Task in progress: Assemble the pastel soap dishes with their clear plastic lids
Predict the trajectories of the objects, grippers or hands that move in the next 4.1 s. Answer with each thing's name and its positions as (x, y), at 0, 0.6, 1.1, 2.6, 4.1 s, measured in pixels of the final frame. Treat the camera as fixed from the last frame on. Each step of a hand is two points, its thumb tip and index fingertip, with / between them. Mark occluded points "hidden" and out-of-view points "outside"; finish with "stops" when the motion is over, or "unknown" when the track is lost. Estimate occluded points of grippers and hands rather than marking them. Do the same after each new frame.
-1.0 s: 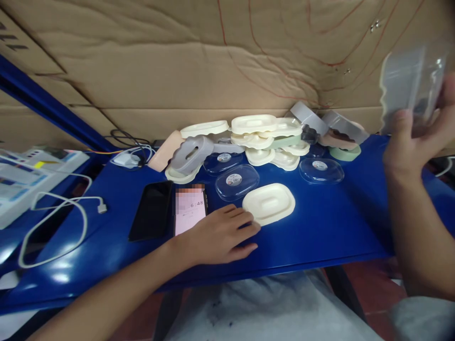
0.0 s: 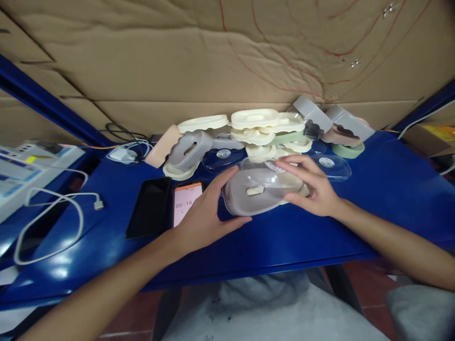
gray soap dish shell: (256, 191) (235, 183) (229, 180) (261, 167) (264, 164)
cream soap dish tray: hidden (237, 182) (232, 178) (224, 174) (234, 176)
clear plastic lid with sticker: (269, 175) (283, 170) hidden hidden hidden
left hand: (249, 218)/(235, 166) (237, 200)/(225, 163) (235, 213)/(209, 163) (208, 170)/(196, 169) (225, 183)/(226, 183)
right hand: (282, 199)/(279, 162) (283, 186)/(277, 161) (263, 210)/(258, 165) (273, 189)/(265, 173) (274, 181)/(265, 169)

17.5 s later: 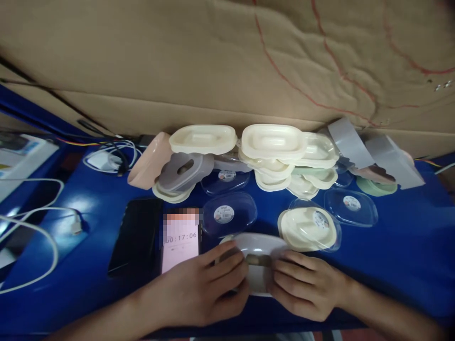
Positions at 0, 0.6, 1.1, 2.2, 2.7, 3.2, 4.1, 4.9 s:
gray soap dish shell: (257, 261) (246, 254) (255, 257) (256, 239) (257, 238) (257, 241) (394, 249) (432, 250)
cream soap dish tray: (253, 263) (245, 256) (256, 257) hidden hidden hidden hidden hidden
cream soap dish tray: (307, 229) (307, 229) (307, 229) (307, 229) (307, 229) (307, 229) (307, 229) (306, 241)
clear plastic lid with sticker: (228, 214) (228, 214) (233, 203) (256, 234) (257, 233) (258, 236) (406, 250) (439, 246)
left hand: (238, 289)/(245, 286) (236, 294)/(238, 282) (224, 227)/(240, 211) (247, 267)/(255, 261) (245, 266)/(255, 263) (245, 268)/(255, 267) (249, 291)/(269, 285) (271, 203)/(283, 184)
right hand: (278, 299)/(268, 291) (270, 283)/(257, 277) (272, 292)/(267, 278) (282, 255)/(269, 239) (285, 252)/(270, 245) (280, 258)/(263, 252) (382, 272)/(440, 271) (303, 244)/(293, 228)

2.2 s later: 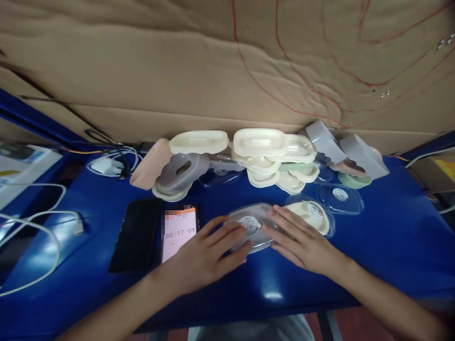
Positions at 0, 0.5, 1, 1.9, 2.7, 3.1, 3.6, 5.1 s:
gray soap dish shell: (250, 230) (252, 230) (251, 232) (371, 229) (405, 230) stops
clear plastic lid with sticker: (311, 214) (311, 214) (311, 214) (311, 214) (303, 219) (296, 214) (297, 215) (317, 212)
cream soap dish tray: (307, 219) (307, 219) (307, 219) (307, 219) (296, 230) (293, 227) (291, 227) (279, 233)
clear plastic lid with sticker: (250, 225) (251, 225) (252, 227) (377, 226) (410, 226) stops
pink soap dish shell: (151, 163) (151, 163) (151, 163) (151, 163) (151, 163) (151, 163) (148, 167) (263, 216)
left hand: (243, 255)/(250, 248) (241, 255)/(250, 250) (241, 255)/(250, 254) (245, 273)/(262, 263) (261, 193)/(270, 176) (248, 163)/(250, 147) (158, 176)/(150, 162) (278, 251)/(283, 240)
right hand: (275, 244)/(262, 228) (278, 242)/(263, 232) (274, 247)/(257, 240) (363, 251)/(401, 237) (293, 231)/(283, 217) (302, 232)/(289, 233) (294, 233)/(284, 230) (294, 237)/(286, 210)

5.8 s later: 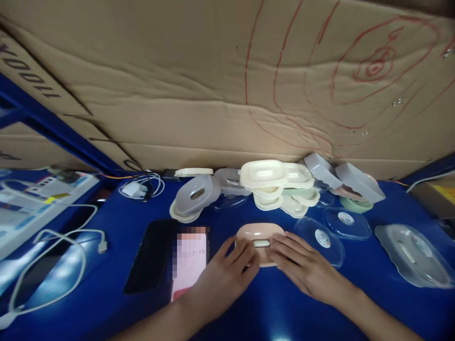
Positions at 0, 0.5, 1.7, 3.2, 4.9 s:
pink soap dish shell: (260, 243) (262, 249) (272, 247) (261, 257) (453, 263)
clear plastic lid with sticker: (230, 198) (230, 198) (234, 194) (260, 250) outside
left hand: (251, 266)/(259, 257) (184, 182)/(188, 165) (240, 186)/(242, 171) (255, 282)/(258, 271) (254, 273)/(254, 273)
right hand: (283, 265)/(265, 254) (281, 270)/(265, 256) (284, 271)/(270, 254) (279, 277)/(267, 264) outside

